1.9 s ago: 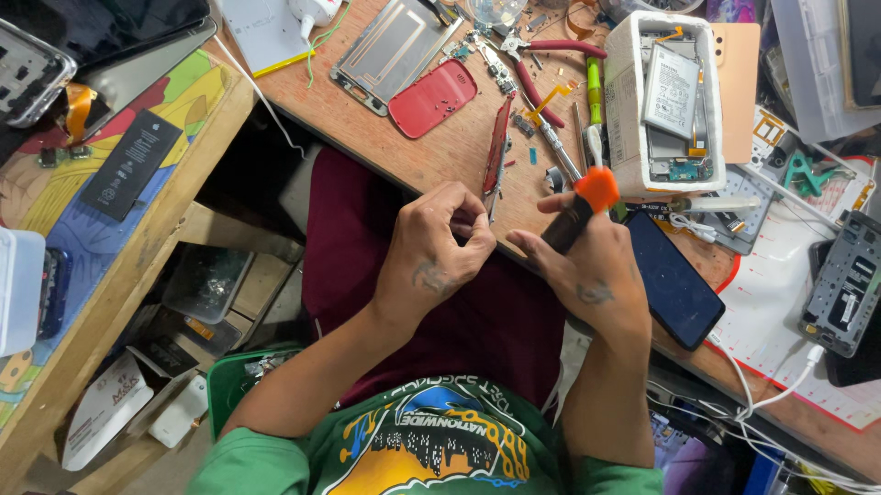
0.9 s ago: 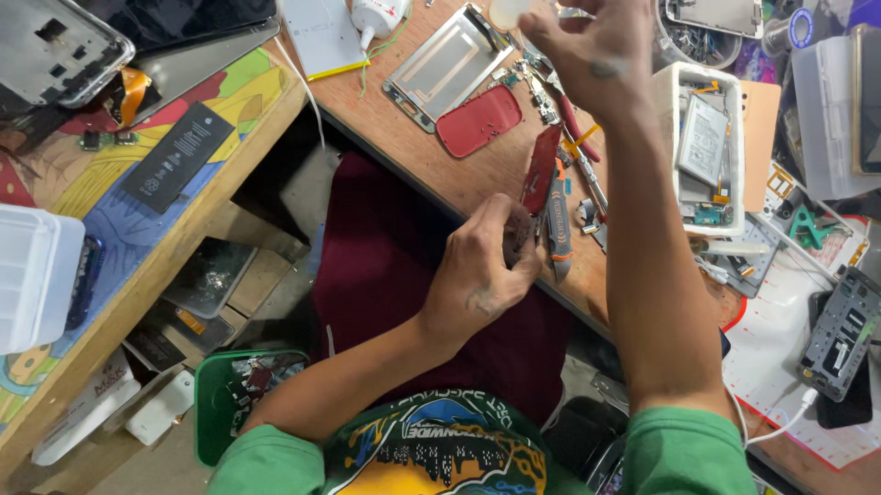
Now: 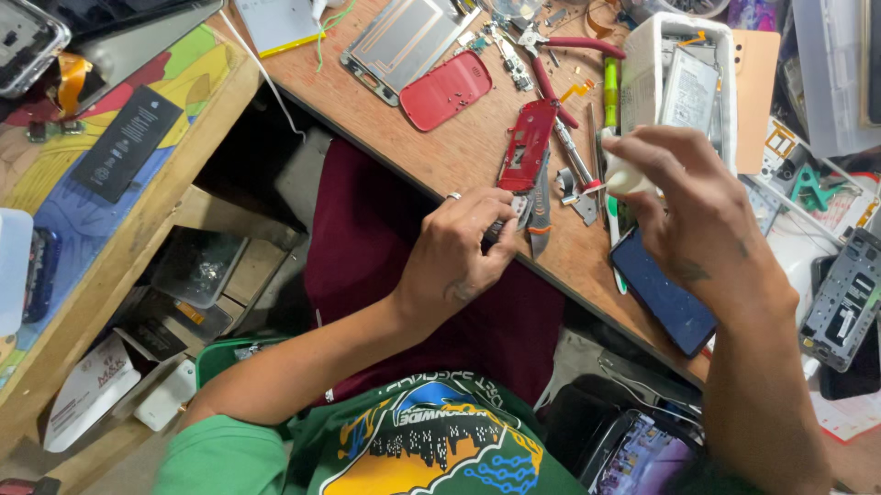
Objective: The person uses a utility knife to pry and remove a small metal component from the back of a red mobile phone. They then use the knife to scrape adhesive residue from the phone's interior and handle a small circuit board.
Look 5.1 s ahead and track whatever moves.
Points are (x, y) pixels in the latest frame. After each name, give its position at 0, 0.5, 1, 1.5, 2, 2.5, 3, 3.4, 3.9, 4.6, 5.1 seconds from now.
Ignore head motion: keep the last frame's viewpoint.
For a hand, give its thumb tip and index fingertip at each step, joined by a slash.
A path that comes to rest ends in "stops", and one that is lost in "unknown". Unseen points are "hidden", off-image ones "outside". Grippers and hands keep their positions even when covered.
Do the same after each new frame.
red slider phone: (524, 165) (526, 168) (525, 166) (526, 168) (528, 165) (525, 164) (521, 163) (523, 170) (509, 161) (472, 157) (448, 154)
small translucent squeeze bottle: (628, 176) (614, 173) (608, 166) (607, 167) (633, 112) (532, 28) outside outside stops
small keypad circuit board, white with orange back: (520, 209) (521, 210) (520, 209) (519, 209) (521, 209) (522, 205) (519, 205) (519, 211) (515, 207) (516, 198) (500, 166)
left hand: (512, 224)/(507, 214) (510, 226)/(508, 216) (510, 227)/(508, 216) (510, 227)/(507, 218) (512, 227)/(506, 220) (517, 226)/(510, 219) (515, 226)/(510, 218) (517, 226)/(511, 216) (510, 226)/(504, 216) (493, 185)/(492, 180) (481, 169)/(480, 166)
right hand: (622, 194)/(610, 142) (629, 197)/(585, 167) (617, 186)/(571, 158) (614, 188)/(568, 165) (613, 132)/(632, 83) outside outside (539, 197)/(564, 176) (529, 201)/(539, 182) (547, 185)/(551, 172) (507, 176)/(520, 143)

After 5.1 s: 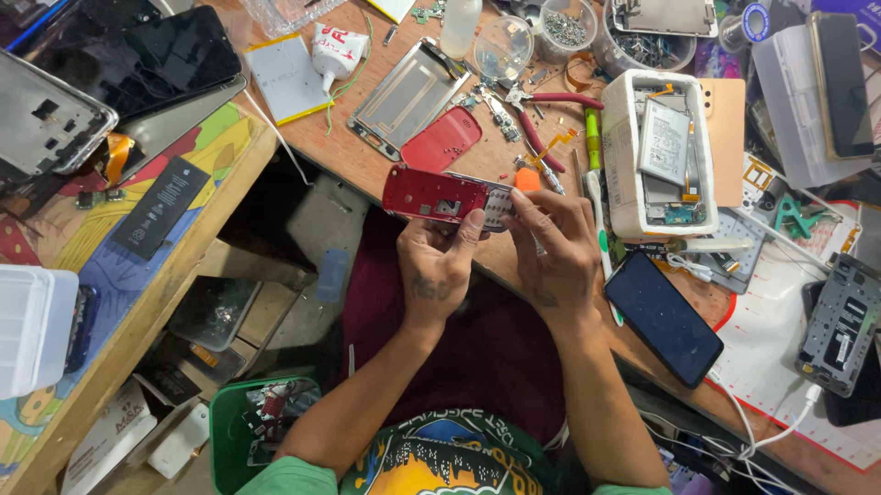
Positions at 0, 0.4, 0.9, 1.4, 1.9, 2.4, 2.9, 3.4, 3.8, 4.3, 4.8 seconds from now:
red slider phone: (449, 199) (454, 200) (468, 195) (469, 197) (471, 197) (472, 194) (476, 197) (471, 190) stops
left hand: (480, 211)/(479, 208) (486, 214)/(484, 211) (495, 207)/(492, 206) stops
right hand: (504, 216)/(513, 188) (508, 210)/(526, 198) (520, 203)/(535, 204) (521, 207)/(535, 206) (520, 204)/(532, 200) (521, 206)/(530, 202) (522, 211)/(529, 211) (524, 209)/(529, 202) (511, 209)/(523, 205) (515, 211)/(525, 212) (515, 217)/(521, 219)

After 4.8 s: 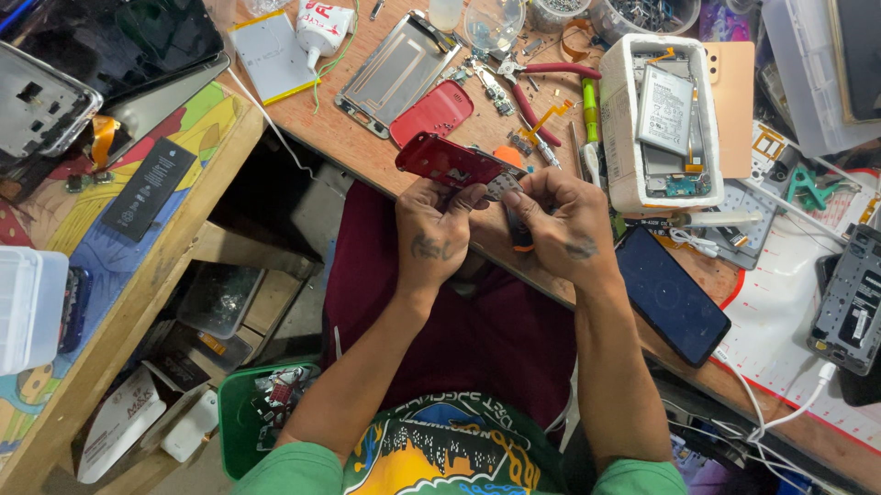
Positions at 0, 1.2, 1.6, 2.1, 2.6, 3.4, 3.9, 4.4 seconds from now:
small keypad circuit board, white with orange back: (502, 186) (503, 184) (503, 186) (502, 182) (504, 188) (508, 189) (513, 190) (526, 180)
left hand: (486, 184)/(484, 184) (485, 184)/(483, 183) (484, 185)/(483, 183) (483, 178)/(484, 178) (476, 175)/(482, 178) (467, 176)/(477, 186) stops
right hand: (509, 196)/(516, 199) (502, 200)/(521, 203) (500, 201)/(520, 205) (502, 201)/(516, 203) (503, 200)/(506, 197) (509, 198)/(515, 176) (511, 200)/(519, 177) (523, 191)/(531, 182)

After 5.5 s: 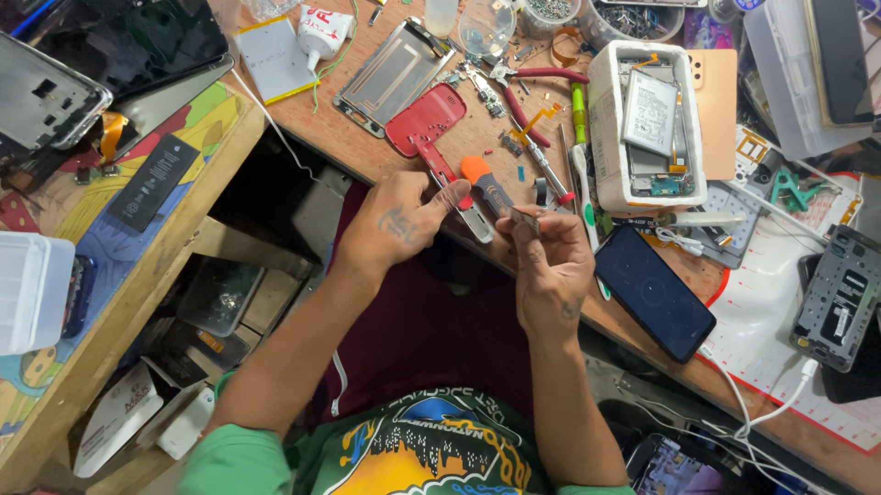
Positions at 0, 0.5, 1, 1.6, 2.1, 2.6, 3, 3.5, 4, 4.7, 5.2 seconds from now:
red slider phone: (453, 188) (447, 169) stops
small keypad circuit board, white with orange back: (524, 219) (510, 227) (496, 237) (533, 216) (537, 212) (532, 204) (517, 221) stops
left hand: (471, 187)/(436, 211) (468, 200)/(466, 209) (484, 221)/(478, 220) outside/(779, 456) (569, 417)/(612, 425) (507, 205)/(508, 206) (496, 204)/(501, 213) (502, 205)/(507, 216) (505, 205)/(509, 220) (498, 205)/(502, 217) (503, 211)/(502, 216)
right hand: (524, 232)/(536, 228) (506, 235)/(522, 238) (494, 246)/(503, 246) (529, 227)/(542, 228) (536, 223)/(549, 220) (543, 219)/(552, 198) (539, 236)/(533, 232) (545, 224)/(537, 227) (535, 233)/(533, 234) (538, 232)/(536, 235) (544, 226)/(538, 231)

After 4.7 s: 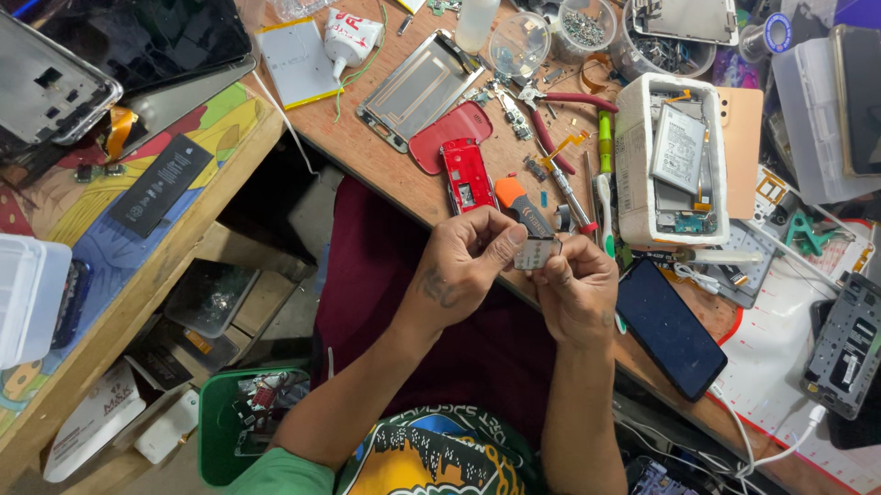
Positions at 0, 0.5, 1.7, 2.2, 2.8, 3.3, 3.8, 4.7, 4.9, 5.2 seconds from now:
small keypad circuit board, white with orange back: (535, 253) (536, 251) (528, 261) (531, 266) (539, 254) (533, 259) (526, 250) (519, 240) (475, 222) (389, 176)
left hand: (520, 232)/(521, 244) (524, 239)/(521, 244) (518, 255)/(526, 247) (528, 259)/(526, 252) (527, 253)/(524, 251) (526, 248)/(520, 249) (517, 240)/(514, 231) (502, 242)/(504, 230) (453, 220)/(459, 211) (370, 168)/(368, 158)
right hand: (556, 262)/(552, 263) (561, 255)/(554, 259) (553, 262)/(550, 245) (549, 263)/(550, 255) (543, 263)/(543, 255) (546, 266)/(546, 263) (537, 262)/(540, 250) (528, 253)/(536, 238) stops

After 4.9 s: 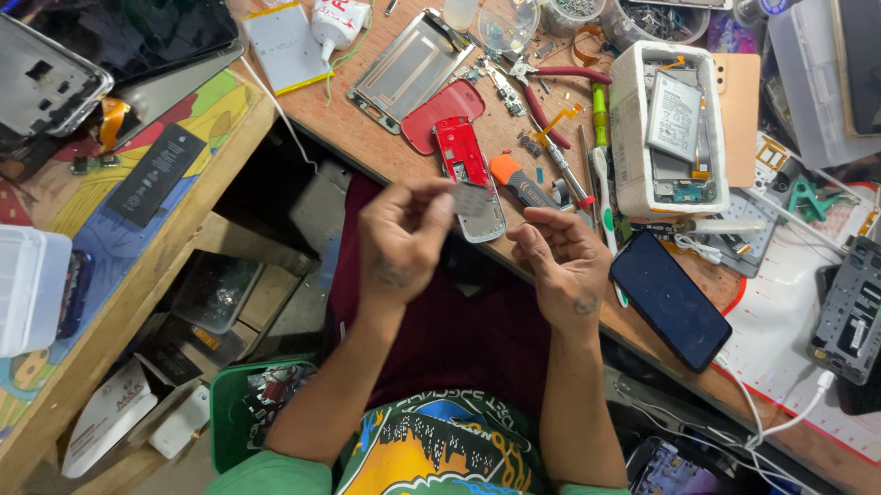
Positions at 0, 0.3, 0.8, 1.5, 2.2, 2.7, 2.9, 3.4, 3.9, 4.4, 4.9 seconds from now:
red slider phone: (468, 179) (468, 179) (468, 179) (497, 184) (490, 194) (473, 211) (471, 212) (471, 213) (474, 209) (481, 206) (487, 205)
orange and black utility knife: (523, 188) (523, 188) (523, 188) (523, 188) (523, 188) (542, 179) (538, 177) (586, 168) (589, 208) (582, 199) (593, 184)
small keypad circuit board, white with orange back: (469, 199) (382, 158) stops
left hand: (446, 197)/(453, 188) (363, 150)/(360, 140) (432, 203)/(434, 195) (477, 200)/(472, 181) (476, 207)/(482, 182) (460, 220)/(453, 192) (462, 231)/(450, 196) (468, 236)/(449, 196) (467, 234)/(458, 196) (465, 234)/(465, 194) (468, 224)/(475, 189)
right hand: (526, 229)/(529, 212) (525, 226)/(530, 211) (467, 255)/(491, 226) (539, 234)/(555, 229) (528, 242)/(538, 228) (533, 219)/(547, 186) (533, 215)/(549, 182) (571, 206)/(594, 204) (549, 230)/(585, 219) (547, 223)/(573, 208) (537, 217)/(563, 196)

